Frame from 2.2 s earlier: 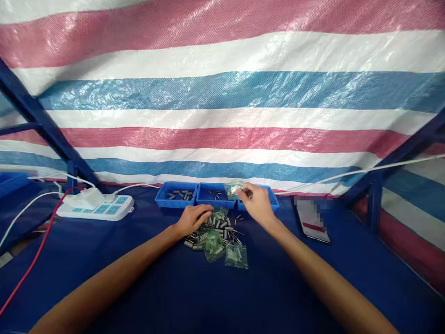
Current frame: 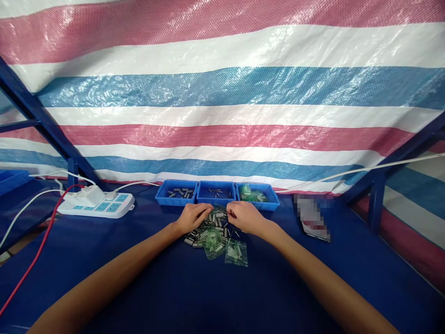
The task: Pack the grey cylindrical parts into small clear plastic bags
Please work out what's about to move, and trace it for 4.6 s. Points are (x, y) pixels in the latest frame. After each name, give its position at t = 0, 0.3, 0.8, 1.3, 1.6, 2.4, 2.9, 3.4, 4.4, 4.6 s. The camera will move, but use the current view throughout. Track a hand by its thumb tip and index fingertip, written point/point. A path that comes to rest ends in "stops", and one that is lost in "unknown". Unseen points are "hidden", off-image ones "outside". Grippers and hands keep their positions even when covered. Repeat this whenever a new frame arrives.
thin grey metal pin: (229, 212) (226, 208) (226, 208) (225, 207) (225, 207) (217, 211) (217, 210) (221, 209) stops
right hand: (232, 214)/(232, 217) (228, 210)/(228, 213) (248, 229)/(249, 234) (242, 211)/(241, 217) (227, 206)/(226, 210) (223, 211)/(218, 211) (222, 210)/(223, 215) (225, 209)/(224, 209) (225, 210)/(223, 215) (225, 211)/(224, 215)

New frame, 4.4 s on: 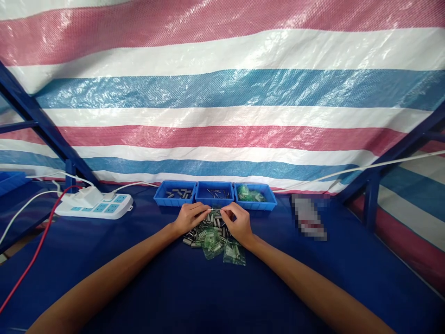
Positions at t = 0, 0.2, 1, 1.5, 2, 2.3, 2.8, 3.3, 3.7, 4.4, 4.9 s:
right hand: (223, 211)/(221, 215) (223, 211)/(222, 215) (225, 209)/(223, 206) stops

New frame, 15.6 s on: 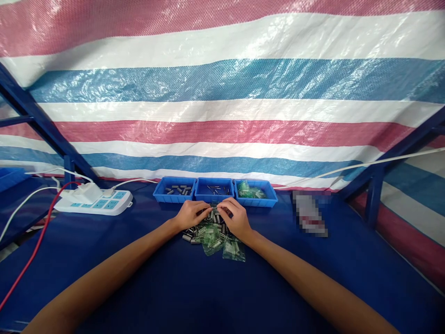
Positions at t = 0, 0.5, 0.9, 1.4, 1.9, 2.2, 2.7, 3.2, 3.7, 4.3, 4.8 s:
left hand: (210, 210)/(211, 210) (209, 208)/(211, 208) (209, 208)/(211, 206) (210, 208)/(211, 206) (209, 209)/(211, 206) (209, 209)/(212, 206) (208, 208)/(212, 204) (203, 205)/(208, 205) (204, 205)/(209, 202) stops

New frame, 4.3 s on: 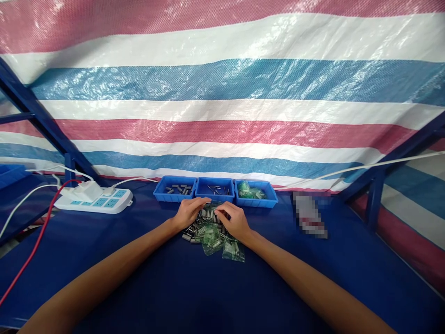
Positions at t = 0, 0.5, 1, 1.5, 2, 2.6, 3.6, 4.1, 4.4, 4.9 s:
left hand: (202, 205)/(210, 200) (204, 205)/(209, 199) (206, 207)/(211, 200) (207, 208)/(212, 201) (208, 210)/(213, 201) (208, 210)/(212, 202) (202, 205)/(213, 201) (208, 207)/(214, 202) (211, 210)/(213, 208) (211, 212)/(212, 211)

